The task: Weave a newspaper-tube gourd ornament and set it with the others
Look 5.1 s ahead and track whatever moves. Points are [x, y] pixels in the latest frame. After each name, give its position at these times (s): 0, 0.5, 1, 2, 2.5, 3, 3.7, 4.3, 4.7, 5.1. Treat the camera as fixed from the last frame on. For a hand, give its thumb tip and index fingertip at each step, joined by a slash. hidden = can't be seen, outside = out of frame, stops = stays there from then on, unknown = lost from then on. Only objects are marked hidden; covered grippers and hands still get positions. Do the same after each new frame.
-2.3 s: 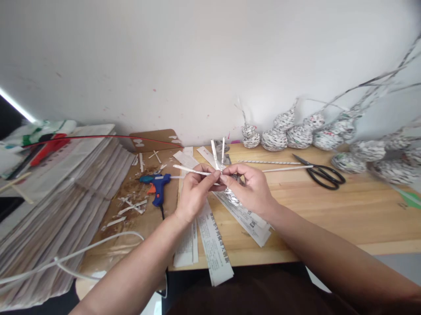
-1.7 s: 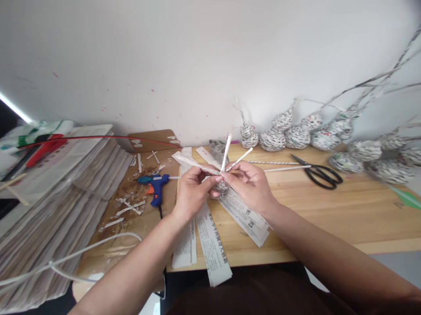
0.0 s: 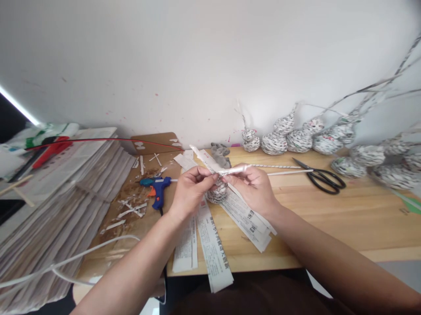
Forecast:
woven newspaper gourd: [217, 190] [217, 191] [221, 191] [221, 191] [223, 191] [225, 195] [224, 198] stops
left hand: [221, 175]/[212, 178] [222, 176]/[213, 179] [225, 182]/[218, 182] [226, 183]/[219, 183] [223, 180]/[220, 181] [226, 182]/[216, 178] [230, 189]/[221, 184] [225, 179]/[217, 180] [222, 178]/[217, 183] [221, 177]/[217, 180]
right hand: [223, 178]/[227, 177] [225, 180]/[223, 177] [225, 179]/[226, 176] [222, 178]/[224, 180] [224, 177]/[229, 182] [225, 183]/[227, 184] [222, 186]/[228, 187] [226, 186]/[227, 189] [222, 182]/[226, 181] [223, 185]/[222, 185]

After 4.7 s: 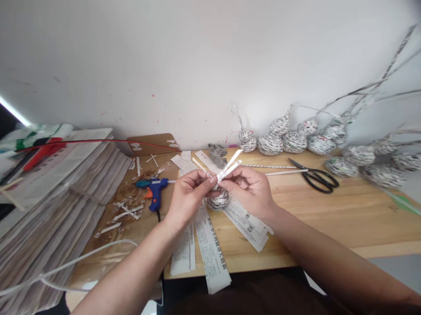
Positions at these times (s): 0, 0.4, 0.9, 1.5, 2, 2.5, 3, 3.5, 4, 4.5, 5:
woven newspaper gourd: [217, 197] [218, 197] [222, 188] [214, 183] [215, 184] [217, 184] [217, 183] [216, 179] [216, 177] stops
left hand: [220, 178]/[214, 183] [218, 178]/[214, 180] [223, 187]/[223, 185] [218, 179]/[213, 182] [220, 179]/[212, 181] [223, 182]/[218, 183] [221, 182]/[216, 183] [224, 183]/[216, 183] [223, 182]/[219, 182] [217, 178]/[213, 180] [221, 184]/[217, 180]
right hand: [219, 183]/[223, 181] [220, 186]/[219, 185] [226, 184]/[225, 185] [225, 177]/[233, 158] [219, 180]/[222, 182] [221, 179]/[224, 182] [220, 182]/[224, 184] [219, 183]/[220, 183] [221, 179]/[227, 185] [220, 180]/[220, 178] [218, 185]/[224, 184]

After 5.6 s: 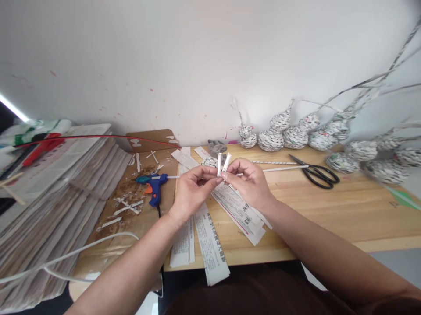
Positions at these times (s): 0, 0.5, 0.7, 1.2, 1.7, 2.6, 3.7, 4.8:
woven newspaper gourd: [212, 167] [212, 167] [213, 167] [201, 170] [208, 164] [209, 170] [213, 177] [169, 169]
left hand: [223, 179]/[218, 174] [221, 177]/[215, 179] [220, 178]/[216, 179] [215, 182]/[224, 176] [216, 178]/[222, 169] [216, 170]/[212, 174] [222, 181]/[217, 177] [158, 165]/[159, 164]
right hand: [220, 174]/[229, 176] [216, 176]/[222, 177] [220, 177]/[223, 179] [220, 177]/[224, 178] [219, 171]/[223, 174] [220, 176]/[222, 178] [222, 176]/[221, 178] [209, 187]/[211, 191]

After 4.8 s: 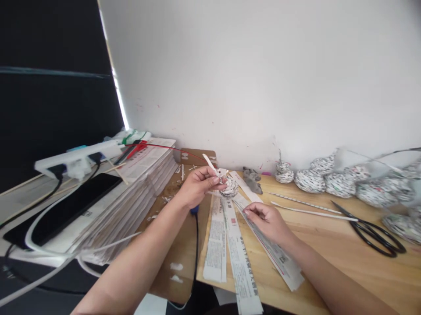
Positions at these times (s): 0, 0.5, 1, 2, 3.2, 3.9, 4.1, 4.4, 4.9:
woven newspaper gourd: [226, 186] [194, 170] [183, 171] [229, 191] hidden [222, 191] stops
blue hot glue gun: [195, 208] [193, 195] [210, 195] [254, 194] [249, 199] stops
left hand: [222, 180]/[217, 179] [184, 164]/[181, 164] [172, 168]/[170, 167] [222, 181]/[215, 180] unknown
right hand: [245, 211]/[245, 216] [192, 201]/[204, 208] unknown

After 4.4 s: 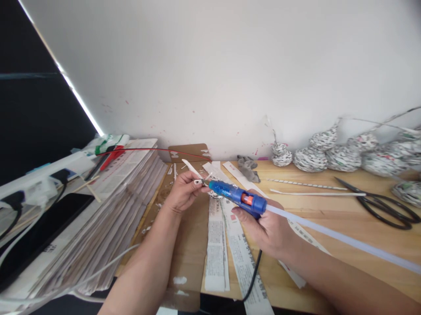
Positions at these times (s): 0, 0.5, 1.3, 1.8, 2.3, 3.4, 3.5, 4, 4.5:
woven newspaper gourd: [213, 190] [214, 189] [207, 180] [185, 166] [193, 172] [229, 194] stops
blue hot glue gun: [242, 199] [241, 199] [256, 182] [223, 191] [184, 204] [181, 193] stops
left hand: [204, 184]/[200, 181] [204, 181]/[200, 181] [198, 172]/[194, 173] [167, 165]/[165, 167] [184, 170]/[180, 171] [234, 195]/[228, 194] [235, 195]/[229, 195] [233, 191]/[228, 191] [233, 192]/[227, 191]
right hand: [235, 210]/[242, 213] [234, 210]/[238, 210] [250, 190]/[246, 208] [219, 194]/[220, 201] [174, 186]/[171, 193] [236, 192]/[237, 194] [237, 193]/[238, 195] [244, 185]/[245, 189] [242, 187]/[246, 187]

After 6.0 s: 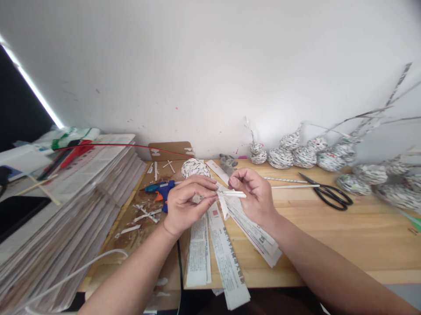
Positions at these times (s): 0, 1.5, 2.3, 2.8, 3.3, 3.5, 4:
woven newspaper gourd: [197, 173] [206, 188] [209, 194] [218, 200] [221, 205] [219, 206] [224, 197]
left hand: [216, 197]/[216, 198] [208, 180]/[203, 182] [214, 182]/[210, 178] [225, 192]/[221, 179] [226, 195]/[222, 197] [225, 197]/[221, 200] [230, 204]/[224, 182]
right hand: [230, 178]/[233, 184] [233, 169]/[243, 180] [221, 182]/[229, 194] [224, 181]/[227, 187] [221, 188]/[229, 193] [221, 187]/[227, 193] [236, 168]/[234, 180]

